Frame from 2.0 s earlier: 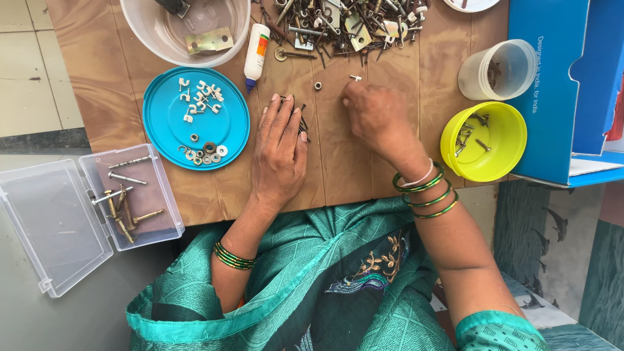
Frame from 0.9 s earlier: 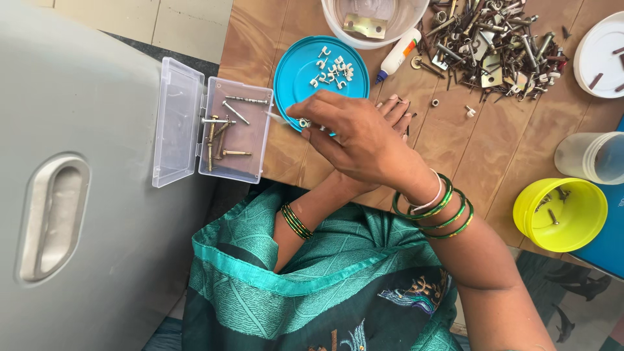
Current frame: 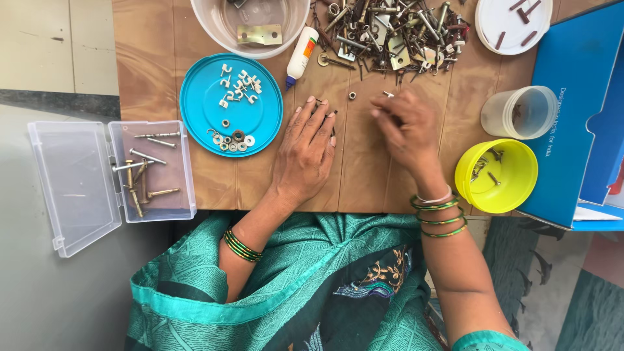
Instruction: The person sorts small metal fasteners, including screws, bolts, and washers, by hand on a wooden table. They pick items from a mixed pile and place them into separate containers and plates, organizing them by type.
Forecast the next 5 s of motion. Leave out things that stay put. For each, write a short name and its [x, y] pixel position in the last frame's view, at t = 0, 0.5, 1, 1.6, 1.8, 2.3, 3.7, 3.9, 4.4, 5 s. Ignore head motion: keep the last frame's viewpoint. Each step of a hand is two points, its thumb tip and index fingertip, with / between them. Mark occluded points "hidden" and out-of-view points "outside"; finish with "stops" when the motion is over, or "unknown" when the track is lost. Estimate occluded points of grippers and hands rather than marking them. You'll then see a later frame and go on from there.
white cable clip: [388, 95] [388, 95] [388, 95] [385, 92] [389, 93] [386, 94] [237, 75] hidden hidden hidden
left hand: [331, 140]/[331, 114] [331, 139]/[330, 114] [328, 150]/[328, 127] [332, 140]/[331, 115] [332, 139]/[331, 115] [332, 139]/[331, 115] [330, 149]/[329, 133] [330, 148]/[328, 118] [332, 149]/[330, 133] [333, 142]/[334, 118]
right hand: [377, 110]/[375, 100] [357, 105]/[358, 104] [283, 128]/[281, 121] [387, 100]/[386, 95] [396, 97]/[396, 91] [390, 99]/[390, 90] [260, 90]/[246, 85] [251, 106]/[233, 103] [258, 93]/[242, 88] [396, 95]/[396, 85]

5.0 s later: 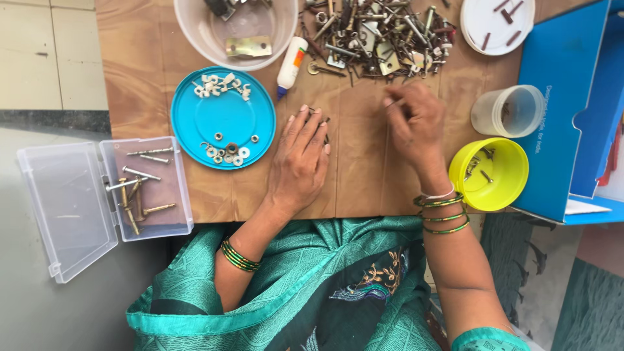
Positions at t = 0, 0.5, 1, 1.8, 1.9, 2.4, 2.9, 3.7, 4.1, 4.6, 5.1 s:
brass plate with holes: [388, 60] [385, 59] [396, 70] [321, 61] [290, 25] [228, 28] stops
right hand: [385, 99]/[384, 89] [383, 73]/[399, 74] [404, 80]/[411, 87] [340, 52]/[343, 54] [331, 35]/[329, 35] [390, 85]/[388, 83] [368, 92]/[369, 67] [365, 106]/[373, 101] [332, 97]/[344, 89] [333, 69]/[334, 66] [382, 101]/[381, 93]

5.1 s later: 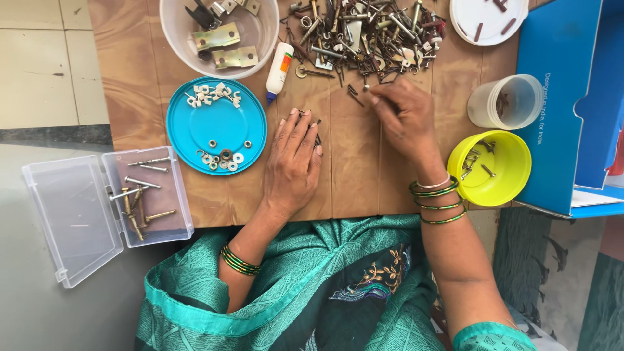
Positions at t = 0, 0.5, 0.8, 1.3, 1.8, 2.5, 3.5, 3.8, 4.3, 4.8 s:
thin dark nail: [355, 98] [355, 117] [357, 116] [356, 117] [361, 127] [391, 124] hidden hidden hidden hidden
short dark nail: hidden [351, 103] [351, 103] [351, 103] [351, 103] [351, 103] [351, 103] [347, 106] [341, 111] [321, 125]
short dark nail: hidden hidden [352, 118] [352, 118] [352, 118] [352, 118] [352, 118] [347, 120] [339, 124] [331, 128]
right hand: [375, 98]/[373, 90] [366, 118]/[360, 111] [369, 121]/[368, 112] [366, 121]/[371, 118] [373, 130]/[371, 125] [404, 133]/[401, 126] [356, 123]/[355, 105] [348, 116]/[351, 111] [341, 119]/[346, 119] [339, 128]/[335, 120]

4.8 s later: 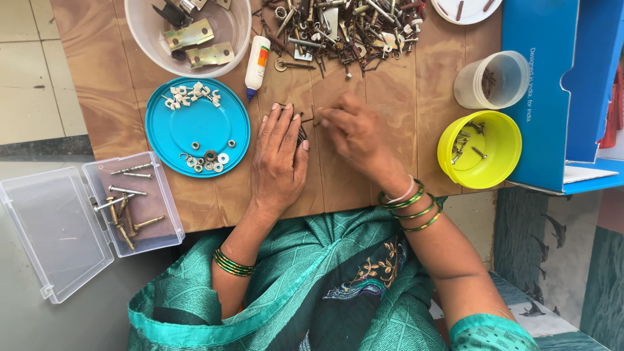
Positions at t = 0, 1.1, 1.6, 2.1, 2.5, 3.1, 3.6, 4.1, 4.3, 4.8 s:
small round-headed silver screw: [348, 74] [348, 74] [348, 74] [348, 74] [349, 89] [322, 101] [295, 113] hidden hidden hidden
right hand: [326, 122]/[321, 114] [309, 117]/[309, 114] [320, 122]/[304, 109] [355, 96]/[354, 68] [357, 102]/[354, 87] [346, 106]/[346, 105] [300, 118]/[301, 110] [292, 116]/[287, 108] [329, 91]/[328, 81] [339, 64]/[346, 33]

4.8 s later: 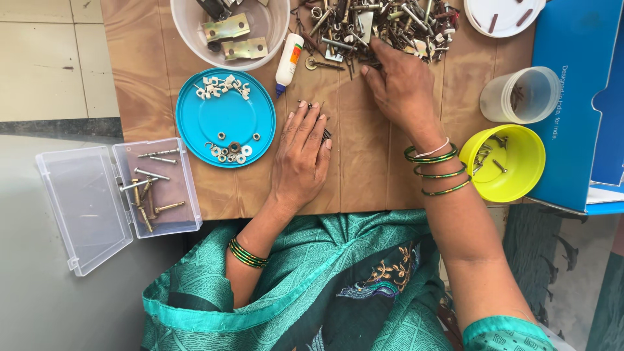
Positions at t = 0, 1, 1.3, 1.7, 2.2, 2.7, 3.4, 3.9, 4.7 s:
right hand: [364, 68]/[375, 39] [380, 119]/[380, 109] [378, 117]/[379, 108] [376, 117]/[379, 109] [380, 109]/[382, 108] [377, 123]/[381, 124] [357, 146]/[362, 143] [307, 118]/[307, 111] [389, 99]/[389, 94]

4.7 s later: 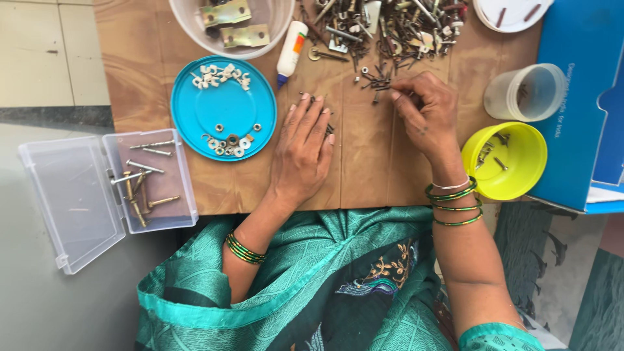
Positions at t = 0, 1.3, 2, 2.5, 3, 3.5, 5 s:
thin rusty nail: hidden hidden hidden [367, 96] [353, 110] hidden hidden
right hand: [393, 94]/[394, 88] [469, 133]/[482, 138] [389, 105]/[389, 87] [375, 113]/[374, 104] [356, 122]/[353, 116] [383, 108]/[384, 86] [373, 111]/[377, 108]

